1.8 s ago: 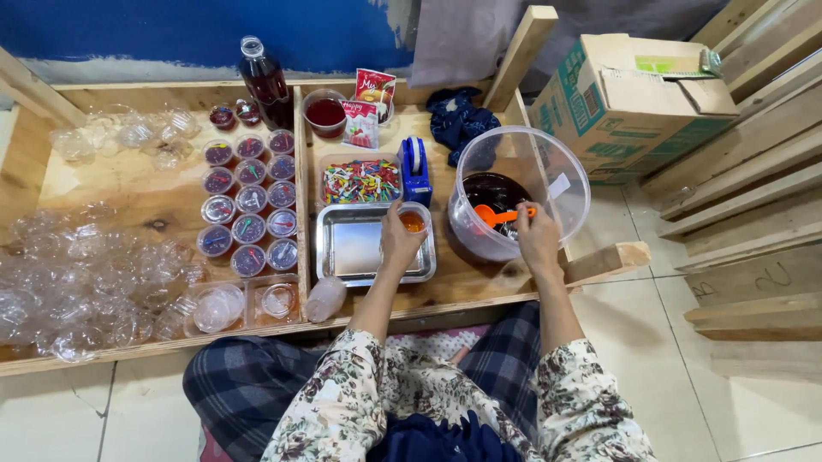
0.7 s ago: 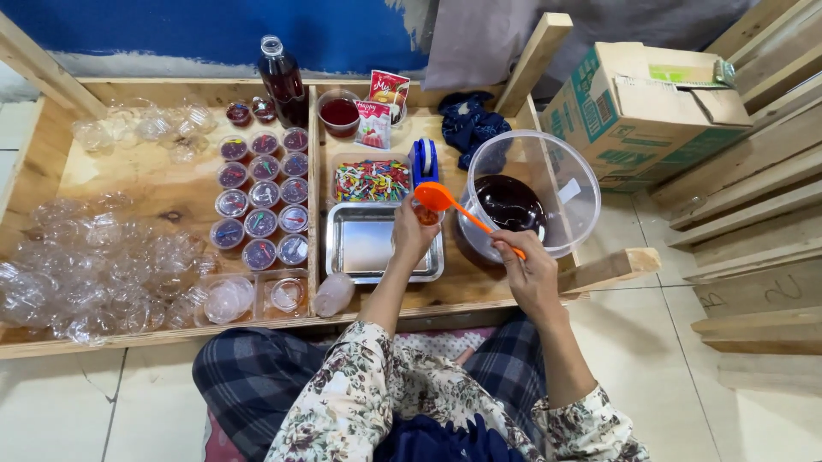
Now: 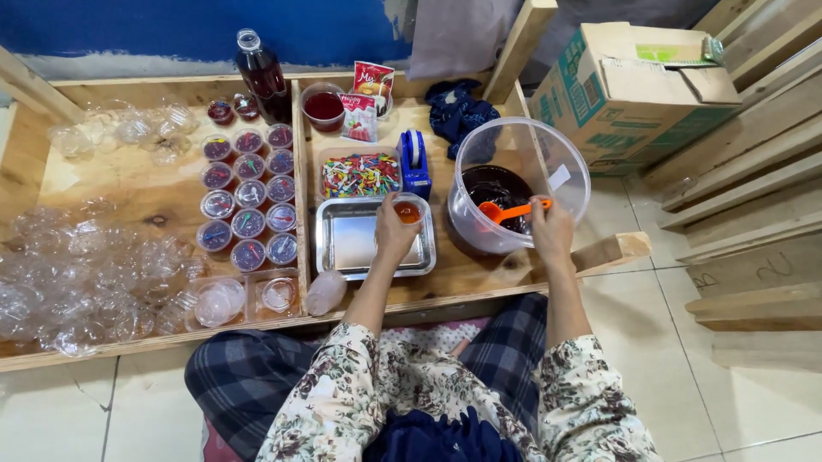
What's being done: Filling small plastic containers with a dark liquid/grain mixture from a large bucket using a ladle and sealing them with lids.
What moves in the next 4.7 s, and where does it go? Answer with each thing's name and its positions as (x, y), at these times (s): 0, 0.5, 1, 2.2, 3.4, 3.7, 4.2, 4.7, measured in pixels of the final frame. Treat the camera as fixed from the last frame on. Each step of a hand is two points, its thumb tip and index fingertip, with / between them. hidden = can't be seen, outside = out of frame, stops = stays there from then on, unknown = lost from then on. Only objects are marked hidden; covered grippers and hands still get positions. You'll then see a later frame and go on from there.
orange plastic ladle: (510, 212) (545, 190) (461, 205) (535, 202) (534, 183) (509, 213) (540, 197) (461, 207)
right hand: (535, 201)/(533, 202) (616, 191)/(604, 190) (498, 224)/(491, 217) (587, 196)/(579, 196) (591, 199)/(580, 195) (532, 207)/(531, 204) (606, 195)/(594, 196) (502, 220)/(495, 217)

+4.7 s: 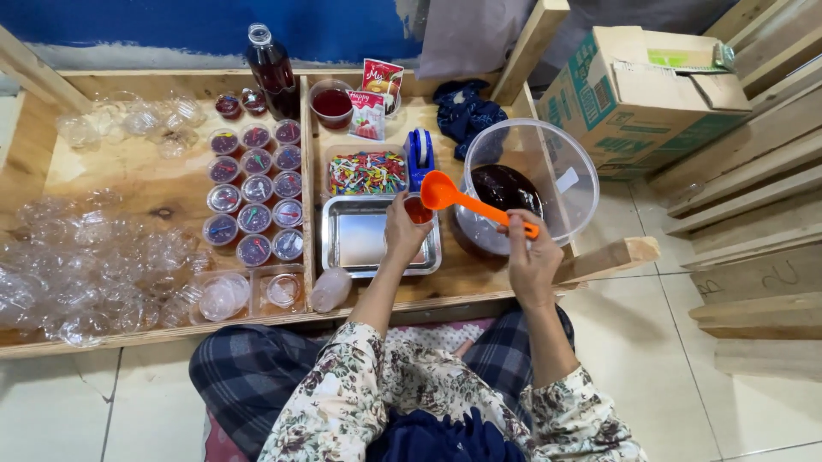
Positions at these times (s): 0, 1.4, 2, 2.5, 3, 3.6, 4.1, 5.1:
orange plastic ladle: (473, 204) (416, 237) stops
small clear plastic cup: (419, 208) (382, 235) (383, 238) (378, 237) (350, 234) (370, 235) stops
left hand: (433, 224)/(407, 192) (393, 247)/(370, 219) (394, 252)/(369, 221) (390, 252)/(361, 222) (340, 223)/(338, 197) (275, 289)/(266, 279) (281, 281)/(270, 274) (286, 242)/(274, 226)
right hand: (513, 219)/(506, 215) (428, 274)/(431, 265) (399, 230)/(397, 232) (385, 233)/(387, 230) (355, 237)/(352, 229) (291, 283)/(293, 281) (293, 290)/(303, 282) (298, 233)/(293, 213)

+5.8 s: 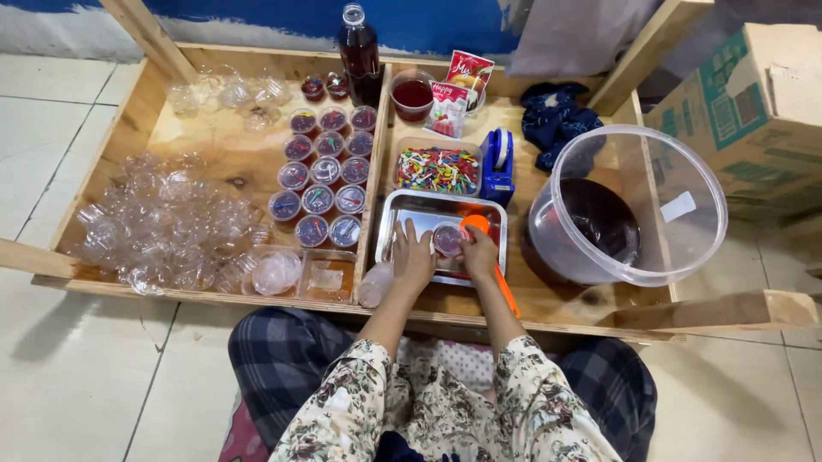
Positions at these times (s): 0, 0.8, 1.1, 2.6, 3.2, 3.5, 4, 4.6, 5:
small clear plastic cup: (448, 243) (444, 245) (445, 246) (444, 246) (453, 237) (455, 228) (470, 229) stops
round clear plastic lid: (448, 239) (444, 242) (445, 243) (444, 243) (453, 234) (455, 224) (470, 225) stops
left hand: (434, 256)/(428, 233) (436, 254)/(428, 232) (428, 244)/(430, 234) (425, 248)/(428, 243) (448, 233)/(436, 236) (450, 218)/(449, 228) (472, 205)/(460, 226) stops
right hand: (460, 241)/(466, 227) (443, 244)/(447, 232) (437, 245)/(443, 238) (434, 256)/(441, 232) (452, 241)/(463, 225) (473, 206)/(470, 219) (477, 197)/(476, 222) (477, 198)/(473, 221) (479, 193)/(474, 213)

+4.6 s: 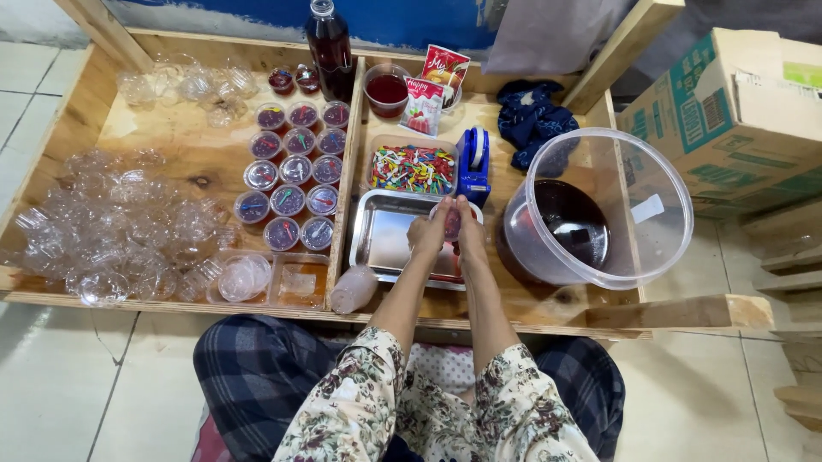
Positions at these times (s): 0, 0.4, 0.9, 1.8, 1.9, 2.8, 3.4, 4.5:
small clear plastic cup: (451, 223) (450, 219) (451, 222) (444, 224) (444, 225) (436, 226) (437, 225) (406, 223)
round clear plastic lid: (451, 219) (450, 215) (451, 218) (444, 221) (444, 221) (436, 222) (437, 221) (405, 220)
left hand: (452, 199)/(439, 225) (450, 201)/(441, 227) (453, 205)/(442, 228) (444, 209)/(440, 227) (436, 211)/(434, 232) (436, 217)/(428, 231) (445, 223)/(429, 230) (405, 217)/(404, 227)
right hand: (460, 194)/(455, 217) (462, 189)/(456, 209) (457, 196)/(455, 216) (455, 196)/(452, 219) (456, 199)/(453, 222) (456, 203)/(444, 219) (450, 203)/(441, 223) (429, 208)/(429, 205)

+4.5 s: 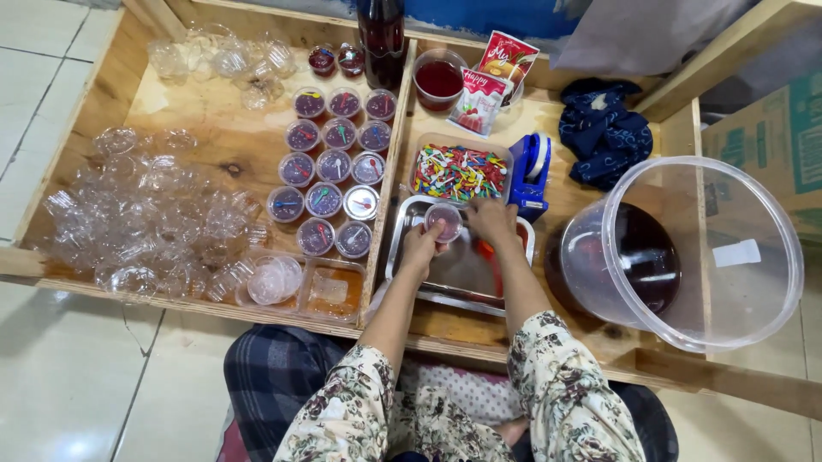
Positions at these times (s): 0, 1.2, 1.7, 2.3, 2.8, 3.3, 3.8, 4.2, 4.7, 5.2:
small clear plastic cup: (442, 226) (438, 224) (437, 226) (401, 235) (324, 250) (279, 247) (268, 237) (275, 230) (286, 231) (290, 230)
round clear plastic lid: (442, 222) (438, 222) (436, 223) (401, 231) (323, 246) (278, 243) (266, 233) (273, 226) (284, 228) (289, 228)
tiny yellow spoon: hidden hidden (476, 187) (401, 237) (327, 246) (284, 235) (270, 224) (276, 221) (288, 223) (292, 224)
left hand: (442, 220)/(439, 229) (438, 222)/(436, 230) (435, 223)/(434, 231) (395, 233)/(395, 240) (322, 246)/(324, 251) (276, 242)/(260, 236) (261, 232)/(244, 227) (266, 233)/(253, 229) (280, 234)/(268, 230) (285, 229)/(273, 221)
right hand: (469, 209)/(468, 204) (478, 209)/(468, 197) (475, 203)/(473, 180) (414, 236)/(409, 208) (335, 247)/(331, 228) (308, 236)/(301, 227) (308, 218)/(305, 210) (305, 216)/(299, 209) (303, 208)/(290, 204) (298, 209)/(294, 208)

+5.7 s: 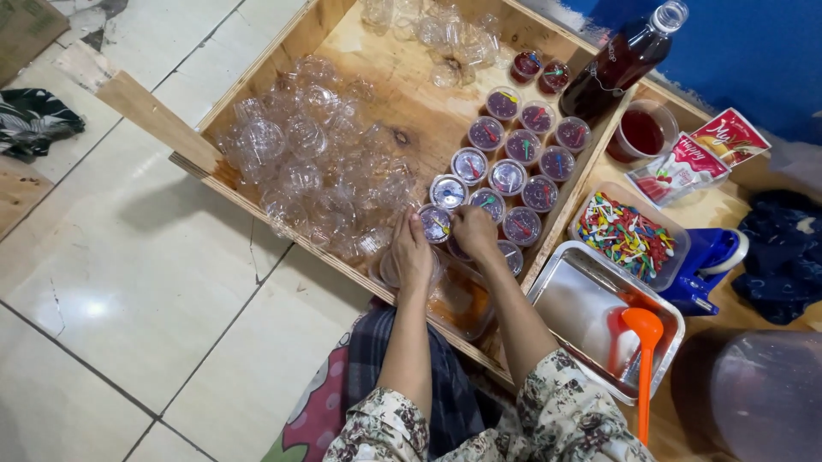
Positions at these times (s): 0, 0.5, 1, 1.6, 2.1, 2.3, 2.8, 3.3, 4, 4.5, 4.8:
small clear plastic cup: (433, 226) (430, 226) (428, 226) (429, 225) (429, 226) (429, 225) (427, 226) (416, 230) (429, 237) stops
round clear plastic lid: (433, 223) (430, 222) (428, 222) (429, 223) (429, 223) (429, 222) (427, 223) (416, 227) (430, 234) stops
tiny yellow spoon: (437, 225) (434, 223) (432, 222) (435, 225) (433, 226) (433, 225) (432, 226) (419, 226) (434, 234) stops
sealed cup with blue spoon: (448, 193) (448, 193) (448, 193) (440, 185) (434, 181) (433, 180) stops
small clear plastic cup: hidden hidden hidden hidden hidden hidden hidden hidden (524, 364) (513, 353) (573, 364)
left hand: (414, 217)/(412, 206) (426, 238)/(412, 216) (425, 240)/(409, 215) (426, 242)/(412, 215) (426, 243)/(413, 214) (427, 242)/(414, 213) (422, 239)/(412, 211) (421, 244)/(429, 226) (513, 356)/(533, 353) (500, 341)/(521, 338) (523, 328)/(538, 320)
right hand: (451, 220)/(451, 220) (448, 218)/(447, 217) (445, 217)/(447, 215) (445, 211)/(449, 197) (444, 208)/(439, 186) (444, 208)/(437, 185) (472, 213)/(460, 196) (509, 264)/(501, 247) (507, 372)/(525, 340) (503, 378)/(517, 349) (567, 381)/(594, 346)

